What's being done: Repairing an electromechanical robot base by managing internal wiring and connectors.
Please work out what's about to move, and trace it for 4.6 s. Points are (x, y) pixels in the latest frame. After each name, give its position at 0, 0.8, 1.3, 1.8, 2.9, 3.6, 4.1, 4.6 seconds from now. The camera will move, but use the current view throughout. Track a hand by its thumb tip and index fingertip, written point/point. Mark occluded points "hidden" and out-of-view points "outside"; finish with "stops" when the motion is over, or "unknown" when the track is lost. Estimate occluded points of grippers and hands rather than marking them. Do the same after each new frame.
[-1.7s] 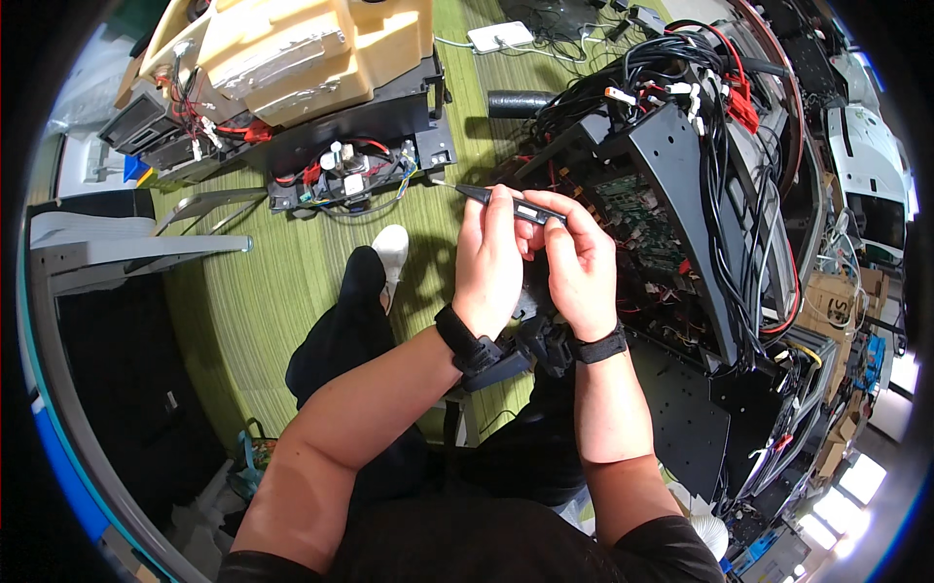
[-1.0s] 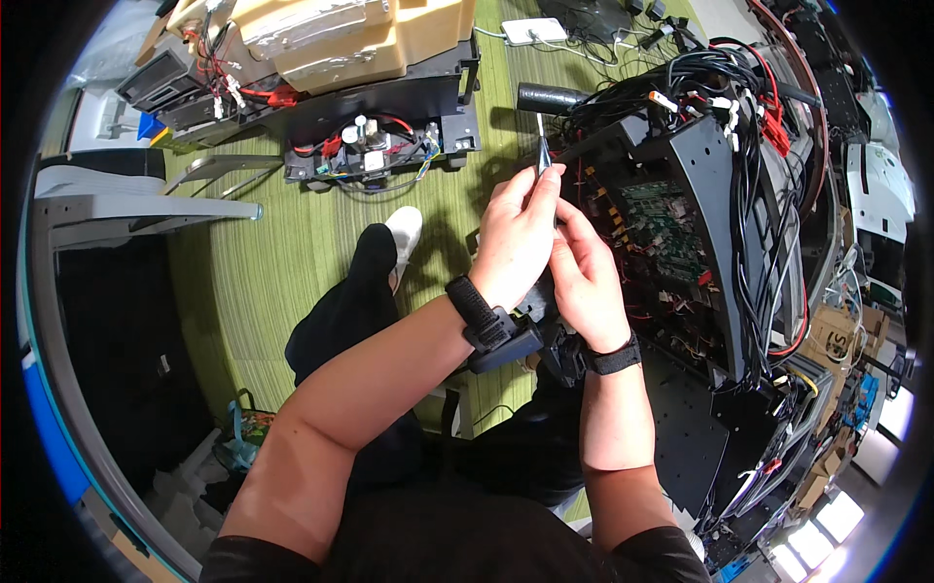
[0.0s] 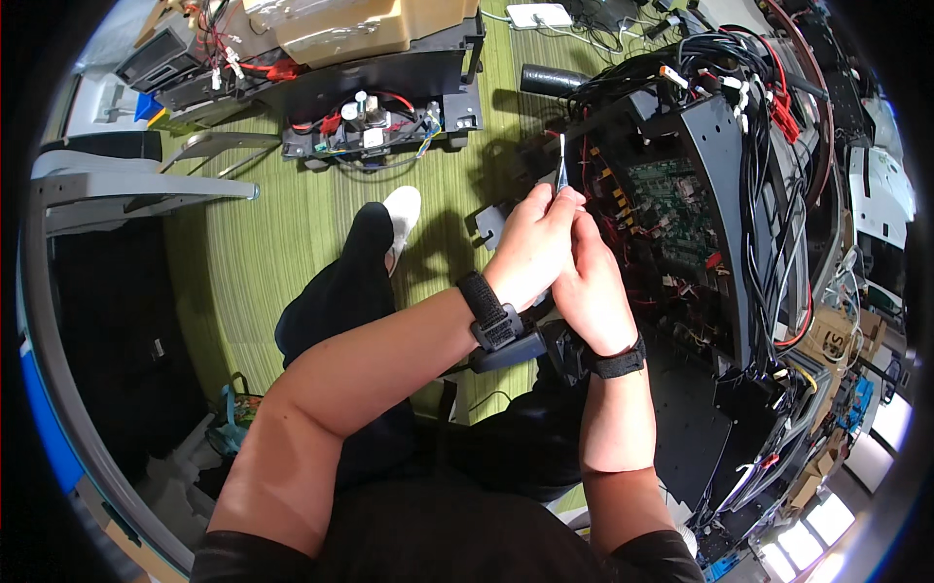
black pen-style tester screwdriver: (560, 189) (568, 207) (550, 225) (568, 227) (608, 257) (600, 256) (595, 247) (590, 248)
left hand: (569, 191)/(582, 203) (555, 186)/(592, 203) (539, 206)/(571, 225) (566, 230)/(584, 237) (604, 264)/(615, 270) (602, 265)/(611, 275) (599, 253)/(607, 265) (595, 256)/(601, 268)
right hand: (561, 245)/(562, 207) (565, 220)/(553, 243) (589, 196)/(581, 219) (598, 193)/(579, 210) (654, 200)/(633, 195) (651, 206)/(632, 200) (627, 202)/(604, 209) (618, 205)/(600, 210)

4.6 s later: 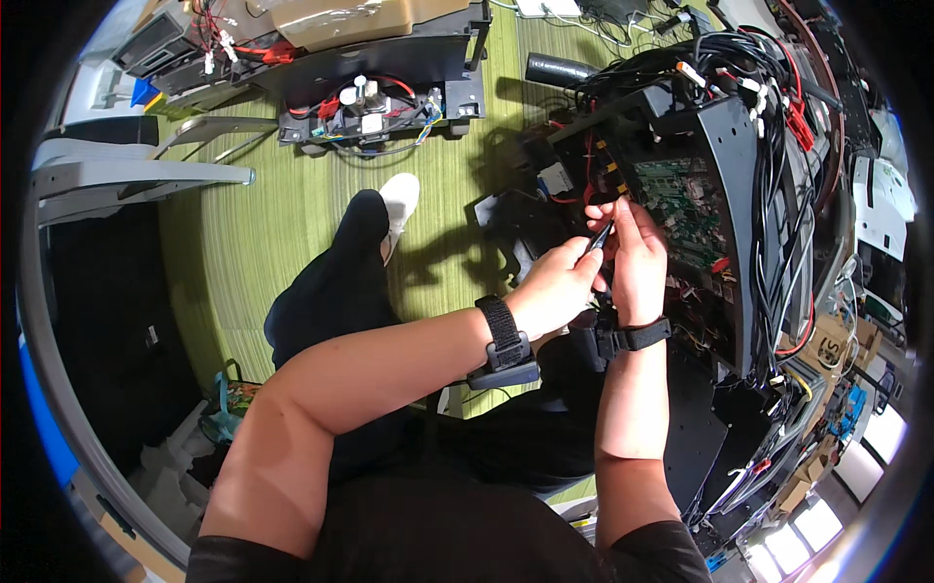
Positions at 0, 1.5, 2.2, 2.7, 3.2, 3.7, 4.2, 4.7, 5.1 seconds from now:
black pen-style tester screwdriver: (594, 245) (593, 256) (554, 223) (576, 259) (581, 260) (569, 250) (553, 239) (561, 233) (565, 231)
left hand: (599, 253)/(604, 265) (595, 266)/(599, 278) (565, 233)/(579, 236) (580, 267)/(586, 272) (577, 272)/(583, 274) (573, 262)/(578, 274) (561, 252)/(569, 257) (571, 244)/(577, 249) (574, 240)/(581, 246)
right hand: (626, 202)/(606, 206) (561, 228)/(608, 206) (574, 344)/(581, 346) (545, 441)/(553, 436) (566, 438)/(579, 415) (549, 416)/(551, 416) (601, 267)/(606, 256) (593, 255)/(611, 253) (588, 257)/(612, 254)

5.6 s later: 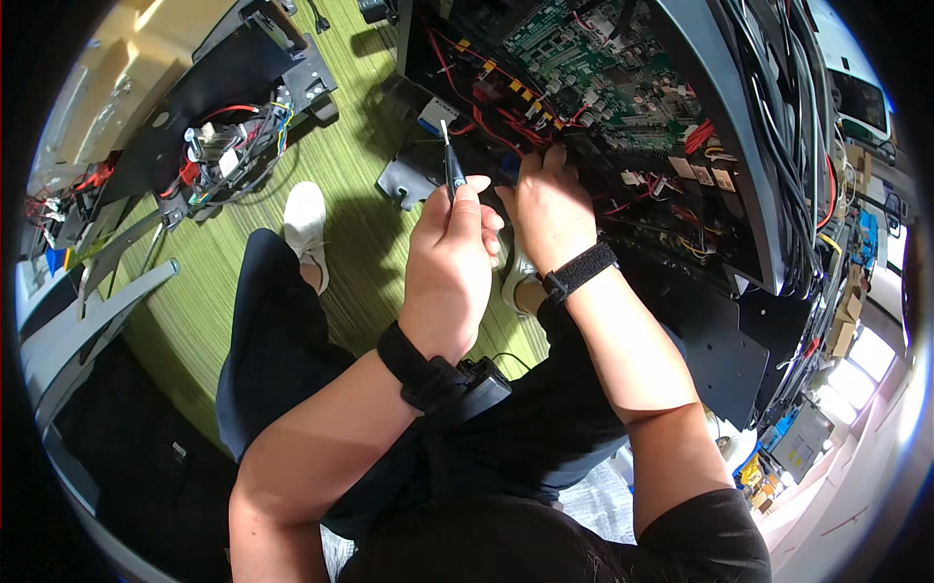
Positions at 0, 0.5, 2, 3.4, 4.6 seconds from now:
black pen-style tester screwdriver: (455, 176) (458, 174) (499, 192) (511, 190) (514, 189)
left hand: (468, 185)/(491, 184) (471, 186)/(493, 184) (502, 204)/(500, 204) (517, 215)/(523, 193) (523, 225)/(526, 192)
right hand: (510, 191)/(537, 174) (510, 182)/(539, 181) (518, 185)/(521, 187) (533, 145)/(511, 160) (535, 143)/(512, 159)

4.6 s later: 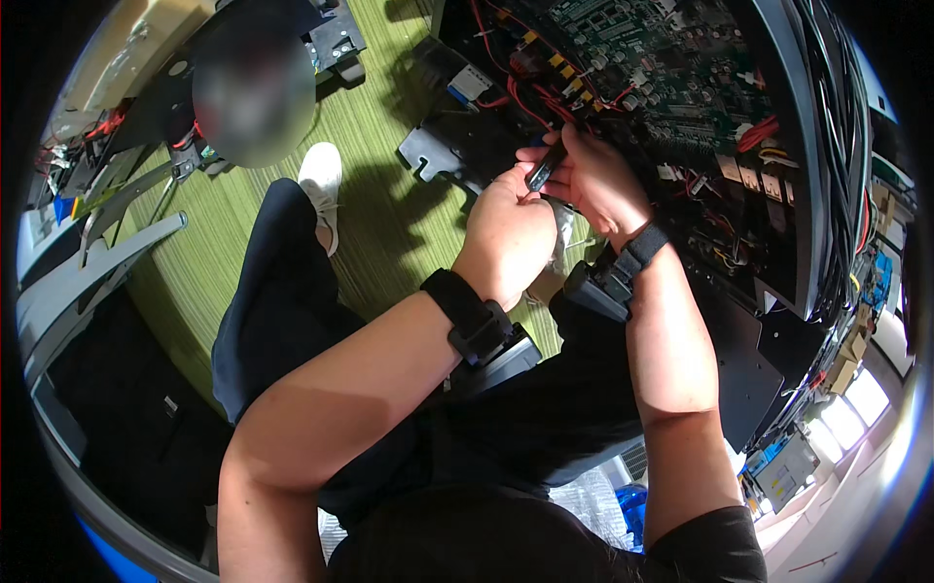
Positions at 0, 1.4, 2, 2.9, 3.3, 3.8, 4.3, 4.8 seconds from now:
left hand: (550, 208)/(557, 174) (511, 200)/(517, 163) (524, 193)/(508, 160) (528, 203)/(512, 169) (527, 208)/(526, 168) (531, 211)/(539, 170) (530, 206)/(539, 174) (541, 207)/(540, 167)
right hand: (572, 125)/(545, 138) (546, 186)/(554, 190) (565, 169)/(570, 177) (555, 135)/(538, 145) (559, 138)/(541, 152) (564, 139)/(544, 152) stops

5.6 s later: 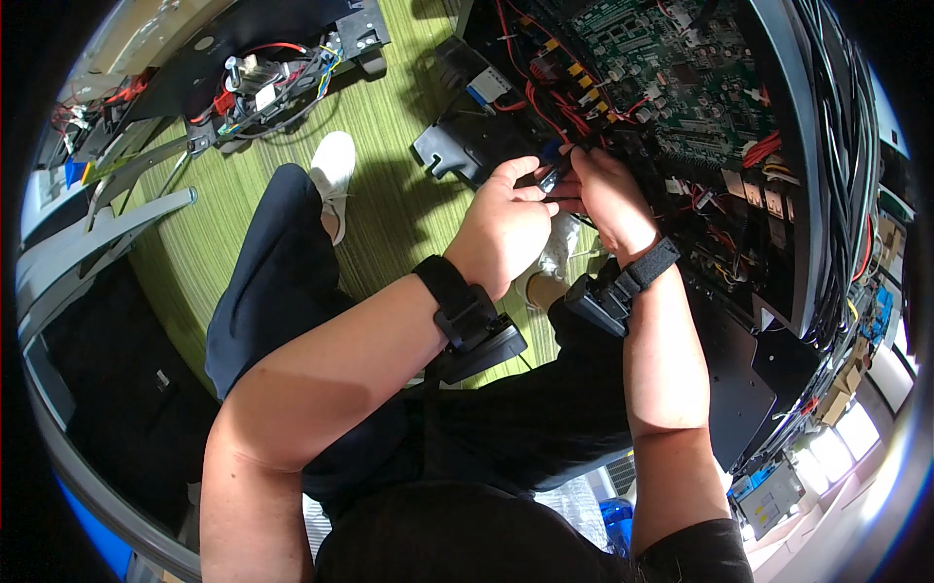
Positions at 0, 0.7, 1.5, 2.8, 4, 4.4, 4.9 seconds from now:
black pen-style tester screwdriver: (550, 178) (548, 179) (547, 179) (500, 168) (484, 152) stops
left hand: (549, 214)/(535, 165) (559, 214)/(541, 162) (557, 211)/(541, 165) (530, 205)/(518, 191) (516, 199)/(503, 181) stops
right hand: (575, 146)/(559, 160) (562, 147)/(557, 159) (560, 149)/(559, 162) (587, 197)/(604, 193) (599, 136)/(582, 144) (601, 132)/(583, 143) (603, 129)/(584, 140)

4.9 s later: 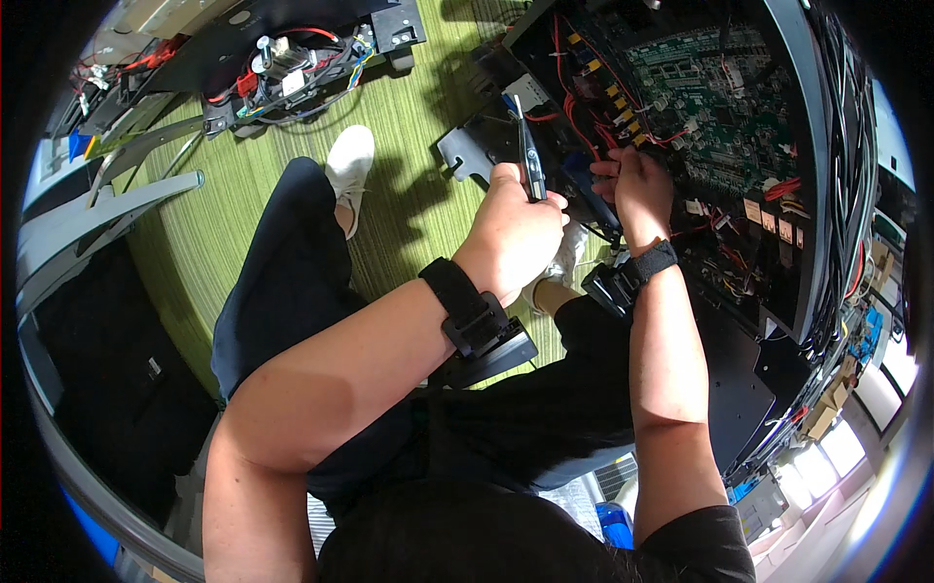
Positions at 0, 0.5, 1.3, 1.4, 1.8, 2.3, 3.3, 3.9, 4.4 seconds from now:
black pen-style tester screwdriver: (531, 159) (535, 162) (530, 161) (528, 160) (530, 156) (532, 151) (595, 176) stops
left hand: (560, 207)/(545, 188) (563, 207)/(547, 191) (553, 203)/(540, 189) (555, 203)/(542, 188) (555, 199)/(541, 184) (553, 193)/(537, 173) (589, 194)/(586, 172) (586, 203)/(588, 183) (589, 204)/(594, 188)
right hand: (631, 149)/(611, 157) (634, 144)/(611, 149) (617, 139)/(616, 150) (615, 133)/(597, 146) (623, 129)/(591, 136) (589, 143)/(568, 145) (623, 143)/(593, 156) stops

